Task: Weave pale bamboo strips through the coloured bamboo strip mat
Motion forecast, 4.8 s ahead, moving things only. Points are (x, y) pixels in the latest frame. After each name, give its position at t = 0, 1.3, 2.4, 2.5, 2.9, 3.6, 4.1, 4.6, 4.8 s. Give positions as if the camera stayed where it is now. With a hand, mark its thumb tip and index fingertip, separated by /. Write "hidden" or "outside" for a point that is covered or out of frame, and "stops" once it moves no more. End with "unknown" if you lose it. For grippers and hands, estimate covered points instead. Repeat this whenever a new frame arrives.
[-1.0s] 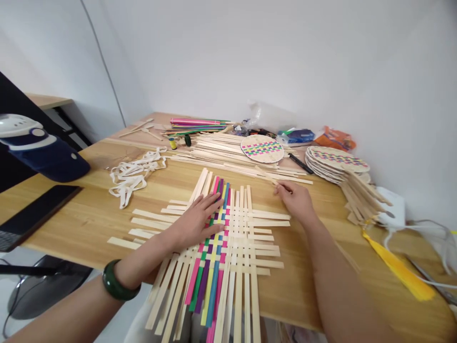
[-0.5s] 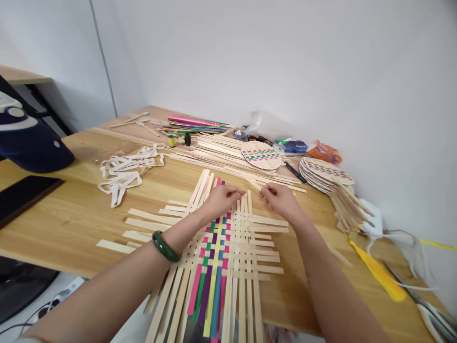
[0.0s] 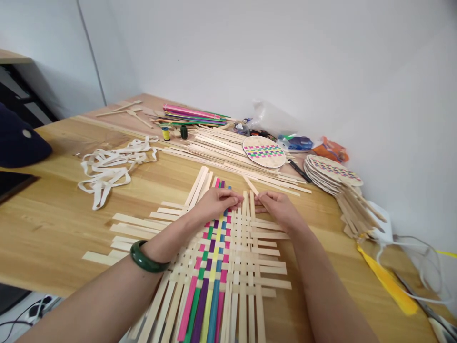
pale bamboo strip: (266, 203) (272, 209) (317, 225) (316, 226) (316, 226) (311, 221) (310, 220) (319, 222) (321, 223)
left hand: (242, 200)/(245, 200) (250, 212)/(258, 200) (238, 209)/(249, 196) (240, 209)/(246, 195) (239, 206)/(247, 192) (238, 203)/(245, 196) (238, 204)/(242, 194) (235, 203)/(247, 195) (236, 201)/(248, 194)
right hand: (254, 195)/(255, 201) (256, 194)/(257, 199) (261, 213)/(264, 221) (260, 213)/(263, 220) (260, 213)/(262, 219) (259, 211)/(262, 218) (258, 211)/(261, 217) (262, 212)/(268, 219) (265, 211)/(272, 218)

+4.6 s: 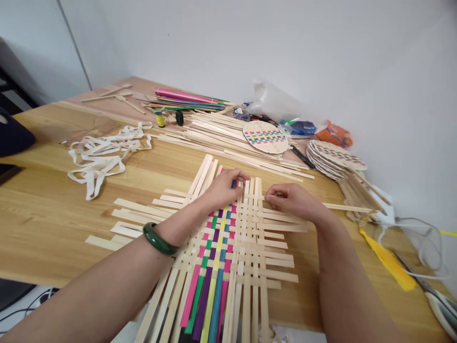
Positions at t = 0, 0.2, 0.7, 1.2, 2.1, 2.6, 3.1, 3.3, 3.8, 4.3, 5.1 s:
woven bamboo mat with coloured stripes: (218, 243) (218, 243) (219, 244) (219, 243) (218, 247) (218, 246) (215, 247) (214, 244) (222, 249) (223, 253) (220, 255)
pale bamboo strip: (326, 206) (328, 207) (322, 205) (327, 210) (329, 210) (327, 208) (326, 210) (323, 209) (329, 212) (266, 198) (263, 201)
left hand: (237, 190)/(250, 181) (238, 188)/(251, 181) (236, 188)/(253, 181) (232, 186)/(252, 180) (244, 190)/(250, 183) (246, 191)/(248, 183) (242, 187)/(245, 183) (240, 187)/(244, 182) (245, 186)/(248, 181) (248, 189)/(251, 185) (248, 192)/(252, 188)

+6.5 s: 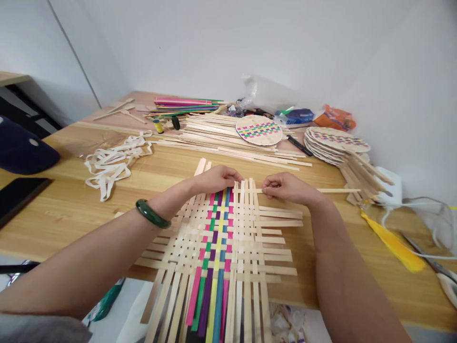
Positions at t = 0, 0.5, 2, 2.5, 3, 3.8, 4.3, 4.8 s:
pale bamboo strip: (261, 191) (264, 190) (254, 187) (254, 187) (255, 188) (259, 185) (252, 188) (258, 189)
left hand: (233, 183)/(243, 184) (226, 173)/(237, 175) (230, 175)/(233, 178) (229, 176)/(233, 181) (234, 178)/(234, 177) (232, 176)/(231, 177) (231, 177)/(237, 174) (233, 184)/(232, 176)

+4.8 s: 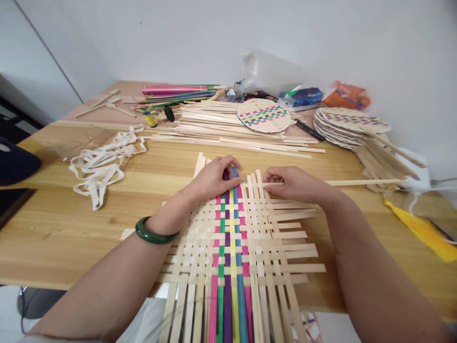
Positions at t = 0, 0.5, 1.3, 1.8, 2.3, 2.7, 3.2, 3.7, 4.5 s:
pale bamboo strip: (274, 184) (274, 183) (303, 193) stops
left hand: (242, 179)/(239, 170) (239, 176)/(235, 170) (241, 176)/(235, 171) (241, 175)/(236, 171) (241, 179)/(238, 173) (236, 182)/(236, 186) (231, 187)/(228, 192) (232, 187)/(229, 193) (234, 176)/(244, 169)
right hand: (267, 187)/(267, 189) (267, 186)/(267, 188) (252, 190)/(243, 183) (242, 183)/(232, 168) (241, 188)/(229, 172) (240, 190)/(233, 175) (242, 191)/(237, 177) (244, 191)/(238, 178) (263, 173)/(263, 172)

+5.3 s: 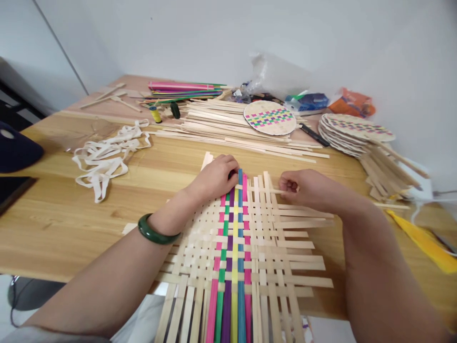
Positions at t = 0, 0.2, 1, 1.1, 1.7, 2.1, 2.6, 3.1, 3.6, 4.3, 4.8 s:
pale bamboo strip: (283, 192) (284, 193) (274, 192) (274, 192) (272, 192) (272, 191) (275, 191) (269, 187) (266, 183) (268, 185) (271, 183)
left hand: (235, 174)/(240, 177) (235, 174)/(238, 177) (232, 175)/(237, 178) (232, 175)/(237, 176) (233, 171)/(245, 164) (241, 168)/(245, 166) (237, 167)/(239, 166) (237, 165)/(240, 167) (229, 165)/(239, 167) (227, 169)/(240, 163) (231, 164)/(236, 160)
right hand: (287, 194)/(288, 196) (279, 196)/(282, 197) (271, 194)/(279, 198) (271, 194)/(279, 198) (271, 194)/(282, 200) (272, 195)/(284, 199) (274, 194)/(287, 197) (268, 189)/(276, 193) (269, 181)/(269, 183) (269, 186)/(271, 189) (270, 186)/(271, 188)

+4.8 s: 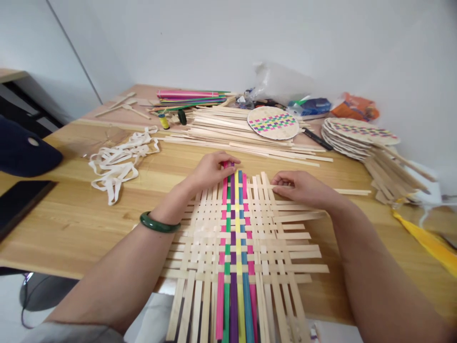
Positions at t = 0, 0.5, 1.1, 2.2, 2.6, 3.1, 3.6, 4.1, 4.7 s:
woven bamboo mat with coloured stripes: (237, 240) (234, 233) stops
left hand: (236, 168)/(240, 164) (217, 159)/(203, 147) (229, 165)/(218, 170) (233, 173)/(230, 171) (232, 172)/(230, 172) (231, 172)/(231, 174) (230, 172)/(231, 173) (235, 174)/(234, 173) (232, 174)/(230, 173)

